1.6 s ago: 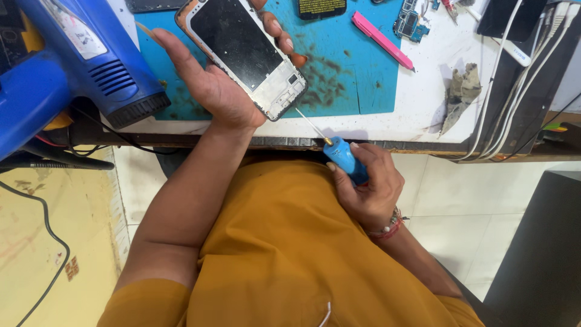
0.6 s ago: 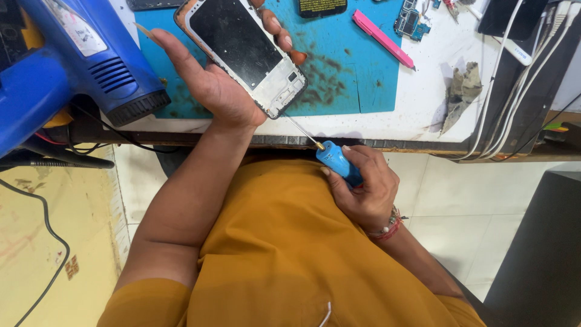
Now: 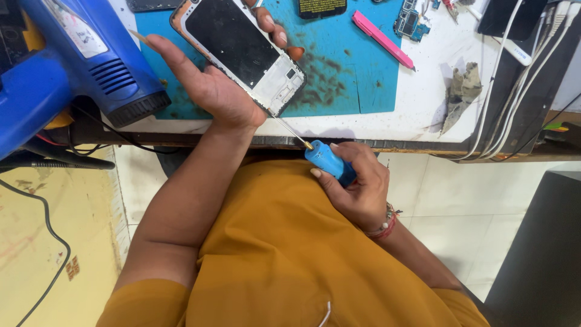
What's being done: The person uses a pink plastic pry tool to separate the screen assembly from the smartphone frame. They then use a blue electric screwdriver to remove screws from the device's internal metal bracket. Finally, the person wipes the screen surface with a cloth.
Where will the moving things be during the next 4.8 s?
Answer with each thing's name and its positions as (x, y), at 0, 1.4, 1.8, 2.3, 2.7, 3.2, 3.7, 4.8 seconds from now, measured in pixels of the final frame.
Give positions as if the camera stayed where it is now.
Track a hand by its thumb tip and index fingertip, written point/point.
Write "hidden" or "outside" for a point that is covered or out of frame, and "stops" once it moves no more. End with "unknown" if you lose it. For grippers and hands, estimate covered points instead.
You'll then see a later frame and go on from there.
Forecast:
smartphone frame with orange rim: (237, 47) (240, 47) (242, 48) (245, 47) (247, 47) (253, 48) (257, 49) (258, 53)
blue electric screwdriver: (334, 166) (320, 152) (314, 148) (310, 143) (309, 136) (303, 125) (300, 120) (327, 142)
left hand: (134, 44)/(248, 14) (134, 49)/(253, 9) (135, 52)/(255, 9) (140, 52)/(259, 10) (148, 57)/(263, 11) (149, 54)/(270, 9) (155, 50)/(276, 14) (152, 48)/(275, 15)
right hand: (315, 170)/(335, 149) (303, 158)/(322, 137) (298, 154)/(317, 132) (292, 149)/(313, 126) (292, 143)/(313, 119) (284, 133)/(307, 109) (280, 130)/(304, 104) (310, 150)/(327, 125)

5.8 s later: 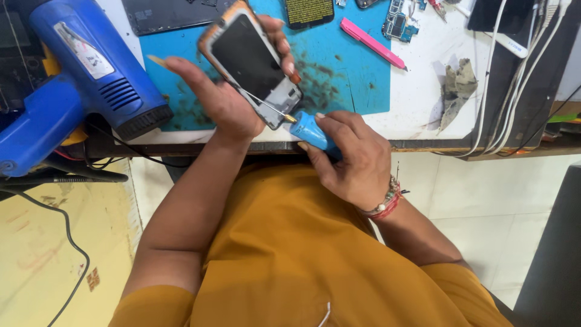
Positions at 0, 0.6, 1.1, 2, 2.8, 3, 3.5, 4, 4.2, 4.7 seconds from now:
smartphone frame with orange rim: (251, 64) (258, 65) (246, 65) (244, 65) (250, 63) (285, 69) (316, 93) (278, 63) (275, 62) (273, 62)
blue electric screwdriver: (320, 138) (306, 130) (336, 161) (309, 140) (323, 126) (375, 88) (383, 13) (320, 116) (314, 118) (313, 122)
left hand: (156, 69)/(269, 36) (173, 75)/(277, 41) (145, 52)/(261, 32) (144, 56)/(257, 32) (149, 89)/(248, 25) (128, 105)/(247, 31) (226, 37)/(344, 66) (224, 36)/(302, 25) (221, 36)/(299, 22) (218, 36)/(297, 22)
right hand: (307, 143)/(319, 116) (292, 135)/(310, 109) (326, 170)/(332, 142) (298, 148)/(309, 120) (305, 120)/(309, 110) (351, 81)/(362, 59) (349, 47)/(367, 7) (300, 122)/(325, 92) (295, 122)/(317, 95) (295, 128)/(315, 100)

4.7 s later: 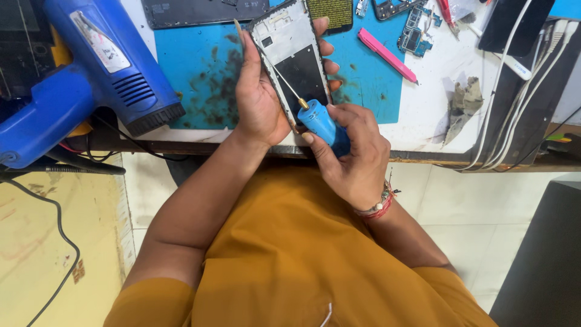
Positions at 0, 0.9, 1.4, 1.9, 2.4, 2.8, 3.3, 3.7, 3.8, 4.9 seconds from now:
blue electric screwdriver: (327, 130) (328, 141) (328, 144) (329, 144) (329, 147) (329, 149) stops
right hand: (308, 134)/(331, 108) (310, 145)/(331, 119) (310, 147)/(331, 124) (312, 149)/(332, 125) (312, 151)/(331, 129) (313, 154)/(330, 131) (315, 156)/(333, 135) stops

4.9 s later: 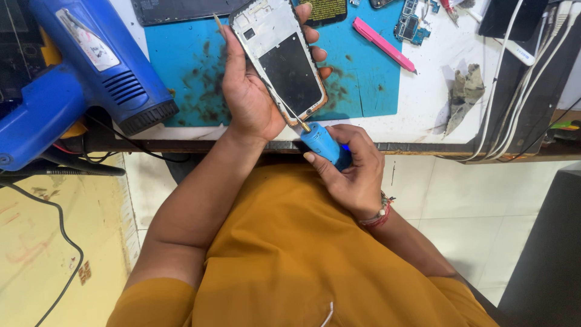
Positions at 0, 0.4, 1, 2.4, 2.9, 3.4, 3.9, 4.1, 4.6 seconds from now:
left hand: (218, 31)/(300, 17) (217, 31)/(300, 16) (216, 32)/(299, 17) (208, 31)/(288, 13) (207, 31)/(282, 13) (205, 32)/(280, 14) (204, 32)/(279, 15) stops
right hand: (309, 155)/(330, 132) (310, 156)/(330, 135) (310, 158)/(329, 137) (313, 163)/(330, 145) (312, 164)/(326, 145) stops

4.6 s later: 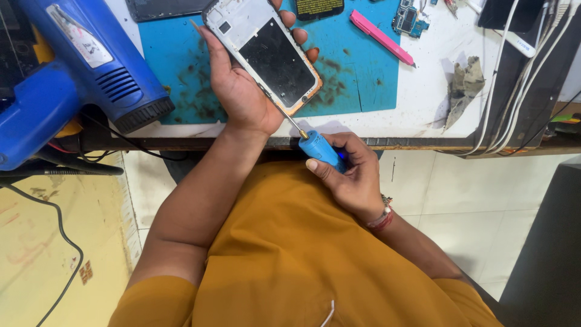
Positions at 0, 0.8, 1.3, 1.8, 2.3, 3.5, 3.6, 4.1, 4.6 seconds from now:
blue electric screwdriver: (327, 155) (329, 160) (335, 164) (341, 168) (348, 167) (342, 166) (342, 166) (340, 164) (332, 161)
right hand: (310, 163)/(320, 144) (312, 166)/(325, 147) (316, 170)/(328, 152) (323, 173)/(336, 154) (329, 174)/(347, 155) (324, 171)/(341, 154) (324, 171)/(341, 154) (320, 170)/(337, 152) (315, 166)/(331, 149)

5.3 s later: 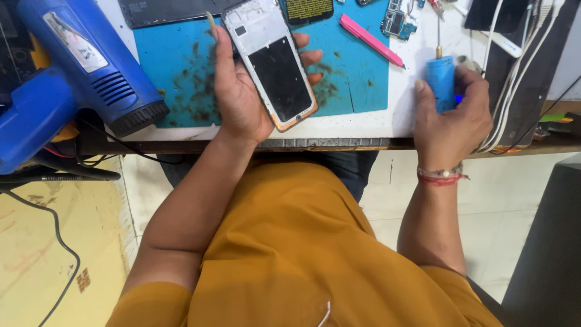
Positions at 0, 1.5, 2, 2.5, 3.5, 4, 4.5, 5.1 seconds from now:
smartphone frame with orange rim: (270, 60) (313, 81) stops
pink pry tool: (372, 41) (368, 77) (301, 72) (303, 73) (308, 75) (312, 91) (311, 71) (307, 71)
left hand: (210, 37)/(284, 29) (283, 122)/(252, 50) (278, 117)/(250, 72) stops
right hand: (421, 88)/(454, 76) (367, 91)/(363, 66) (291, 72)/(282, 59) (267, 64)/(268, 56) (271, 72)/(267, 64) (275, 96)/(269, 91) (270, 62)/(269, 55) (268, 63)/(266, 55)

